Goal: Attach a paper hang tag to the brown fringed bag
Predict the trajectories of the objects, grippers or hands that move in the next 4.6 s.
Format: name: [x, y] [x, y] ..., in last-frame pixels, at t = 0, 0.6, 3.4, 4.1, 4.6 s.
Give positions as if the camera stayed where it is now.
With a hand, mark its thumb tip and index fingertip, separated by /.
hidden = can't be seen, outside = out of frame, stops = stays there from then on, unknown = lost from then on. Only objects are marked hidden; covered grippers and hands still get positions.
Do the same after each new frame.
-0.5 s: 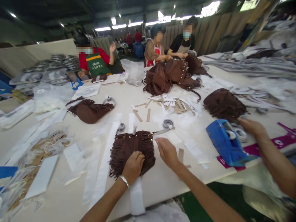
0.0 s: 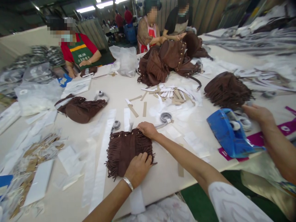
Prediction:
brown fringed bag: [129, 152] [129, 153] hidden [106, 139] [106, 139]
brown paper hang tag with string: hidden hidden hidden [60, 147] [56, 141]
left hand: [151, 165]/[151, 158] [148, 167]/[150, 163] [31, 157]/[34, 159] [74, 147]/[78, 139] [54, 143]/[59, 139]
right hand: [137, 128]/[140, 129] [136, 127]/[139, 125] [78, 138]/[82, 139] [78, 136]/[81, 138] [73, 137]/[78, 135]

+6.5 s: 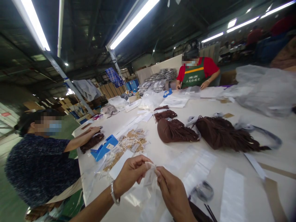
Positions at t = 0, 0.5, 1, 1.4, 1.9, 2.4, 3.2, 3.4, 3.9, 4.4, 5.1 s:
brown paper hang tag with string: [150, 176] [150, 176] [153, 180] [159, 179] [153, 179] [161, 190] [166, 196] [167, 198] [160, 196] [163, 196] [159, 197]
left hand: [151, 164]/[152, 166] [150, 165]/[155, 169] [143, 154]/[147, 162] [140, 150]/[143, 158] [141, 153]/[146, 158] [151, 164]/[150, 166] [164, 184]/[162, 166] [157, 179]/[156, 162] [147, 166]/[151, 161] [148, 160]/[150, 155] [146, 172]/[148, 162]
right hand: [159, 174]/[155, 176] [162, 173]/[158, 162] [166, 172]/[161, 166] [167, 172]/[163, 167] [160, 177]/[156, 173] [162, 176]/[159, 174] [171, 167]/[169, 168] [172, 167]/[171, 168] [168, 168]/[166, 173] [168, 168]/[167, 174] [170, 166]/[169, 173]

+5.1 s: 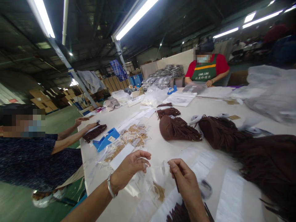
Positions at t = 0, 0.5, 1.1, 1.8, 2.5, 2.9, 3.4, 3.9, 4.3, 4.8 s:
brown paper hang tag with string: [159, 191] [158, 196] [159, 194] [157, 200] [152, 196] [151, 202] [142, 194] [139, 188] [147, 176] [146, 171]
brown paper hang tag with string: hidden hidden hidden hidden hidden hidden [122, 181] [132, 183] [141, 178] [139, 181]
left hand: [148, 167]/[150, 157] [154, 169]/[156, 155] [151, 177]/[154, 158] [142, 177]/[149, 165] [148, 175]/[151, 176] [140, 169]/[145, 168] [131, 163]/[133, 159] [136, 160]/[138, 159] [146, 175]/[144, 164] [141, 167]/[140, 171]
right hand: [172, 163]/[170, 169] [154, 175]/[152, 160] [156, 174]/[153, 173] [158, 171]/[157, 173] [157, 174]/[157, 175] [152, 175]/[152, 176] [148, 174]/[148, 177] [149, 173]/[148, 175] [155, 170]/[153, 170] [159, 166]/[157, 166]

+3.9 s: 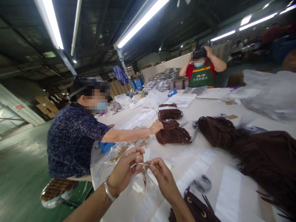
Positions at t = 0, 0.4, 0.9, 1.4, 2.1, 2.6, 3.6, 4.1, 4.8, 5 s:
brown paper hang tag with string: [145, 178] [151, 169] [150, 165] [155, 184] [158, 194] [157, 194] [171, 163] [167, 184] [165, 172] [180, 174]
brown paper hang tag with string: [138, 173] [146, 169] [144, 173] [144, 174] [131, 176] hidden hidden hidden hidden hidden
left hand: [141, 154]/[143, 153] [150, 166]/[148, 158] [145, 161]/[145, 164] [151, 164]/[155, 173] [141, 165]/[147, 160] [131, 131]/[133, 125] [140, 154]/[139, 153] [169, 156]/[170, 154] [160, 156]/[159, 160] [173, 187]/[175, 182]
right hand: [153, 166]/[152, 168] [157, 164]/[156, 164] [161, 160]/[159, 161] [163, 158]/[162, 161] [172, 157]/[172, 159] [172, 158]/[170, 160] [173, 160]/[174, 159] [170, 159]/[169, 161] [169, 161]/[167, 161] [179, 159]/[177, 160]

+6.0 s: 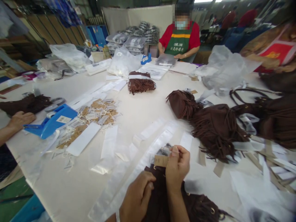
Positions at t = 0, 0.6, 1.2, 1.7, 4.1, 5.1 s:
brown fringed bag: [173, 199] [167, 193] [163, 182] [160, 176] [155, 172] [152, 172]
brown paper hang tag with string: [161, 161] [168, 156] hidden hidden [166, 168] hidden
left hand: [150, 183]/[156, 180] [155, 154]/[152, 154] [148, 150]/[146, 151] stops
right hand: [177, 149]/[177, 148] [169, 149]/[168, 149] [161, 157]/[158, 159] [160, 158]/[158, 160] [167, 158]/[163, 156] [157, 158]/[154, 161]

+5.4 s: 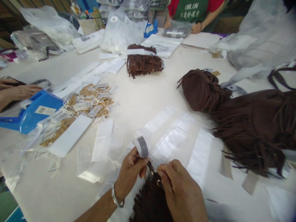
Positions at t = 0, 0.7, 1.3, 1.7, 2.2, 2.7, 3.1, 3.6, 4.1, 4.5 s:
brown fringed bag: [157, 202] [157, 202] [155, 206] [155, 206] [155, 205] [154, 205] [153, 205] [154, 204] [155, 209] outside
left hand: [149, 157]/[148, 156] [149, 157]/[147, 156] [149, 157]/[147, 157] [150, 163]/[149, 158] [147, 163]/[148, 158] [146, 163]/[148, 159] [147, 163]/[147, 158] [146, 163]/[147, 159] [144, 173]/[148, 170] [158, 184]/[154, 192]
right hand: [165, 172]/[159, 175] [165, 172]/[158, 175] [162, 173]/[155, 174] [163, 171]/[159, 174] [160, 170]/[159, 173] [159, 171]/[159, 175] [158, 172]/[158, 178] [161, 175]/[159, 180] [165, 176]/[163, 180] [165, 179]/[159, 185]

